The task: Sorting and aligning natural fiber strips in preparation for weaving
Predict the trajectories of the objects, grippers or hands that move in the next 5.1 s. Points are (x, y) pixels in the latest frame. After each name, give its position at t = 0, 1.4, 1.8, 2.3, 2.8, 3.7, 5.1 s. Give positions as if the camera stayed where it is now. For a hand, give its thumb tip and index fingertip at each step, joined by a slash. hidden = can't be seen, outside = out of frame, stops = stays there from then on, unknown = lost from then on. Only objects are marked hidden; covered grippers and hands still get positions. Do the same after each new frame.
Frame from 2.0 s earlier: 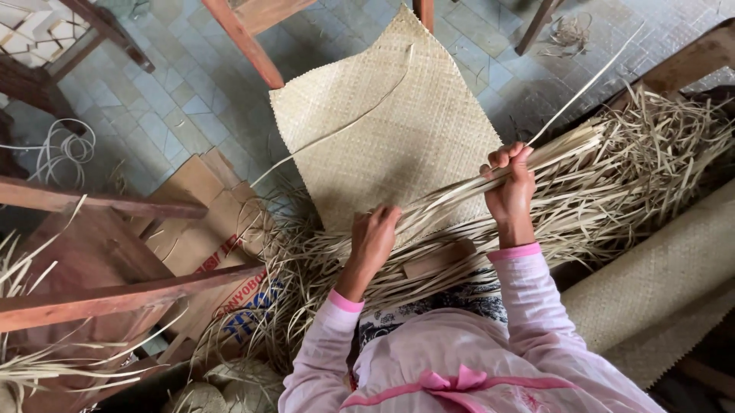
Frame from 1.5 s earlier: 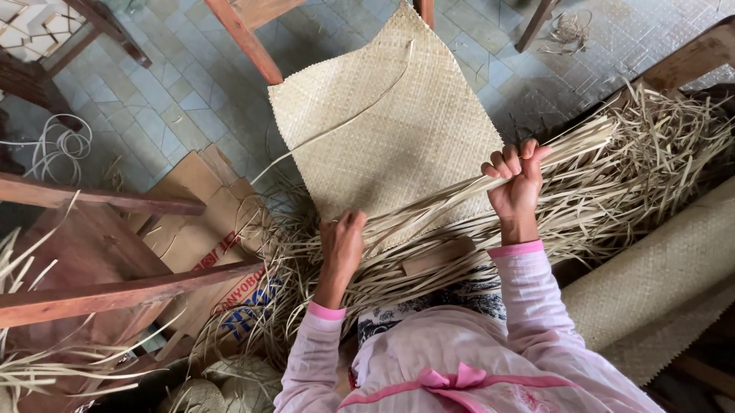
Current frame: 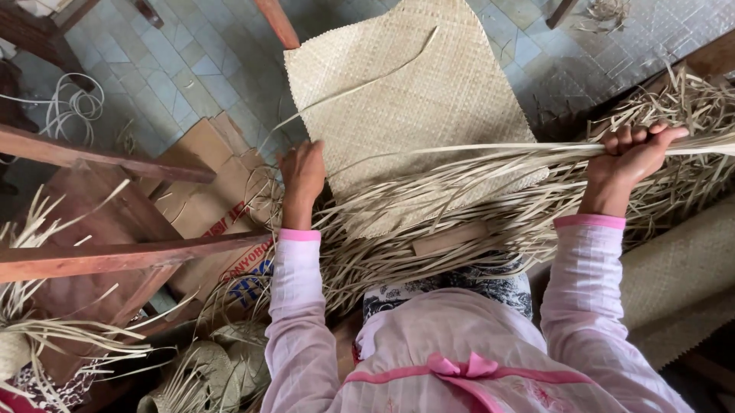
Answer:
small bundle of fiber strips: (557, 155) (490, 162) (478, 161) (471, 162) (465, 165) (480, 165) (491, 136)
thin single fiber strip: (362, 86) (504, 101) (505, 130) (505, 119) (519, 115) hidden hidden
left hand: (318, 158)/(321, 152) (449, 137)/(456, 129) (446, 162)/(452, 156) (431, 169)/(437, 161) (430, 171)/(437, 163) (456, 174)/(464, 133) (463, 147)/(461, 95)
right hand: (693, 135)/(657, 135) (550, 107)/(511, 105) (544, 117)/(507, 114) (537, 117)/(499, 109) (538, 119)/(505, 134) (564, 112)/(532, 145) (623, 110)/(592, 131)

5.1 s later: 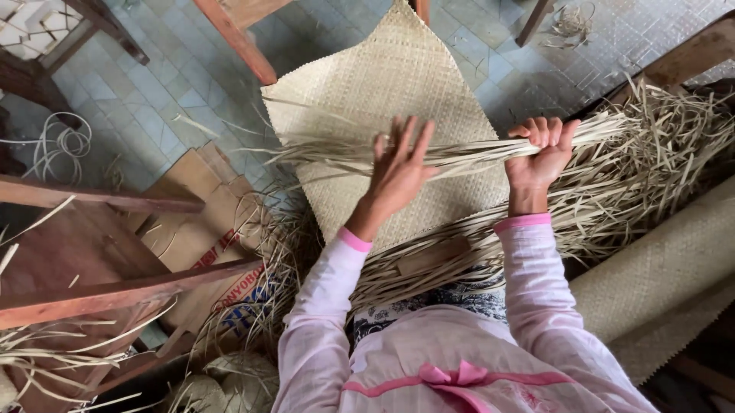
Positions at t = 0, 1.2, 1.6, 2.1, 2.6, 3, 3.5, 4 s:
small bundle of fiber strips: (465, 155) (369, 176) (350, 242) (313, 243) (247, 267) (178, 373) outside (2, 344)
left hand: (438, 167)/(431, 120) (360, 219)/(340, 199) (327, 232)/(350, 254) (310, 232)/(323, 238) (253, 263)/(238, 268) (152, 404)/(149, 392) outside outside
right hand: (583, 124)/(557, 146) (395, 152)/(385, 173) (345, 274)/(368, 265) (362, 249)/(345, 253) (365, 252)/(359, 252) (391, 237)/(385, 236) (454, 212)/(454, 206) (457, 220)/(455, 213)

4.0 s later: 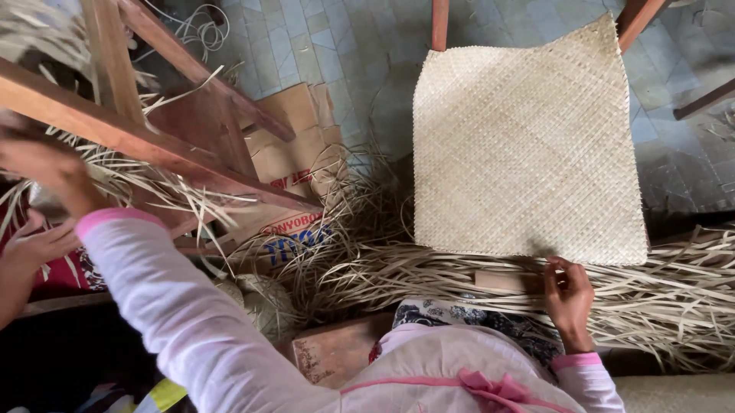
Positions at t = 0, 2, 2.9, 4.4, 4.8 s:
small bundle of fiber strips: (103, 172) (136, 94) hidden hidden hidden
large bundle of long fiber strips: (534, 293) (534, 293) (534, 293) (591, 293) (572, 290)
flat wooden scraper: (508, 281) (508, 281) (508, 281) (508, 281) (547, 291)
left hand: (53, 127)/(61, 128) (144, 187)/(90, 189) (517, 258)/(528, 245) (549, 274)/(569, 249) (552, 279)/(541, 252)
right hand: (549, 269)/(550, 261) (574, 272)/(577, 265) (560, 272)/(564, 262) (633, 315)/(589, 294) (644, 315)/(592, 279)

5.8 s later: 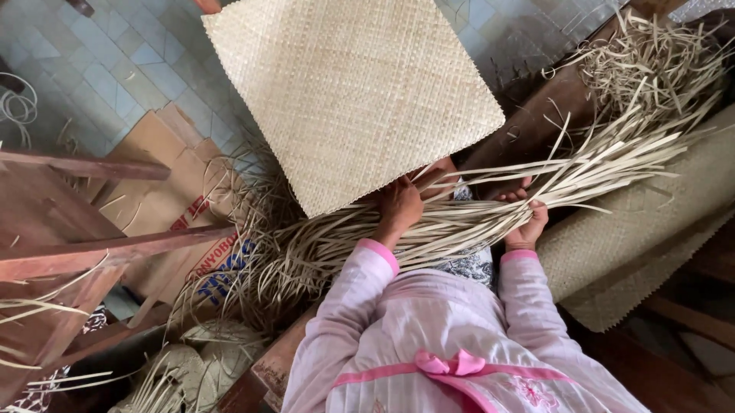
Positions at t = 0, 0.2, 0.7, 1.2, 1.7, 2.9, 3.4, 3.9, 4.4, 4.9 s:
large bundle of long fiber strips: (477, 220) (474, 221) (476, 230) (484, 244) (481, 239) (513, 210) (563, 202) (541, 197) (544, 179) (534, 203)
flat wooden scraper: (450, 200) (443, 194) (467, 240) (460, 230) (411, 202) (420, 226) (439, 202) (472, 163) (530, 161) (540, 200)
left hand: (411, 196)/(407, 188) (420, 205)/(427, 195) (445, 228)/(455, 225) (440, 235)/(448, 222) (399, 212)/(402, 199) (409, 239)/(410, 214) (457, 244)/(463, 217) (484, 182)/(487, 164) (563, 221)/(546, 160) (551, 219)/(560, 184)
right hand: (538, 198)/(525, 187) (537, 199)/(528, 179) (535, 191)/(509, 171) (535, 216)/(502, 179) (550, 218)/(543, 209) (621, 158)/(614, 157) (684, 199)/(617, 163) (591, 158)/(597, 156) (610, 128)/(574, 144) outside/(714, 140)

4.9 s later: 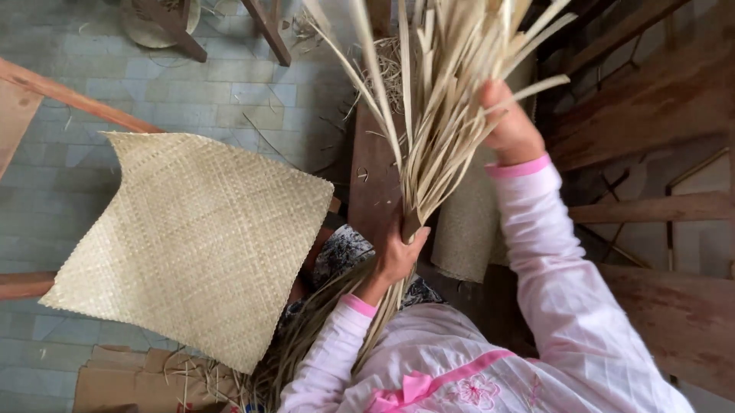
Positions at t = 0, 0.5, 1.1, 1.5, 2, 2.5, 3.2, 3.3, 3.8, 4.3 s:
large bundle of long fiber strips: (411, 218) (416, 220) (457, 266) (445, 253) (368, 326) stops
flat wooden scraper: (408, 220) (433, 235) (461, 251) (478, 261) (337, 214) (121, 322) (258, 266) (294, 260) (278, 258) (197, 277)
flat single fiber strip: (517, 136) (515, 134) (708, 104) (439, 108) (363, 169) (289, 211) (308, 249) (268, 243) (211, 245) (260, 271)
left hand: (425, 230)/(410, 198) (428, 229)/(423, 206) (462, 281)/(462, 251) (479, 273)/(459, 229) (360, 236)/(365, 214) (135, 326)/(132, 332) (272, 260)/(275, 261) (302, 256)/(299, 262) (287, 256)/(295, 266) (206, 266)/(212, 269)
right hand: (484, 84)/(475, 96) (514, 138)/(518, 134) (729, 144)/outside (448, 123)/(443, 119) (366, 175)/(361, 173) (403, 143)/(393, 135) (323, 244)/(315, 239) (325, 256)/(322, 251) (322, 265)/(321, 263) (326, 285)/(323, 286)

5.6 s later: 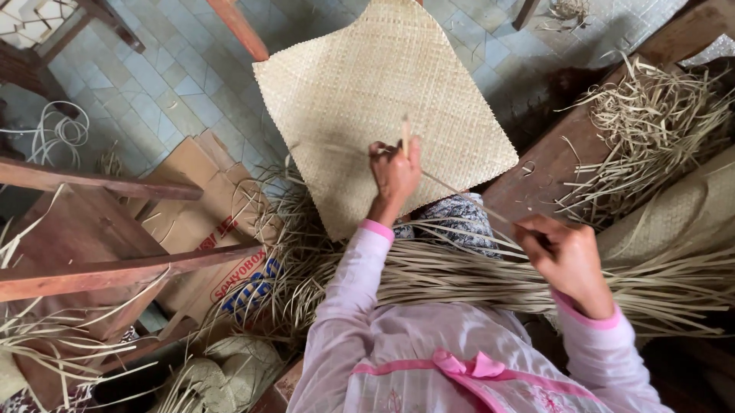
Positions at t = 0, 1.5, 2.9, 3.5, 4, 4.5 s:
flat wooden scraper: (405, 138) (307, 146) (488, 203) (454, 175) (469, 169) (313, 136)
flat single fiber strip: (442, 186) (560, 140) (490, 213) (464, 196) (471, 197) (515, 217)
left hand: (420, 137)/(415, 153) (322, 147)/(328, 161) (503, 197)/(498, 192) (466, 172)/(461, 175) (479, 172)/(462, 181) (342, 134)/(341, 144)
right hand: (524, 236)/(517, 231) (619, 239)/(616, 233) (488, 209)/(483, 215) (470, 200)/(468, 210) (468, 211)/(465, 221) (553, 241)/(540, 233)

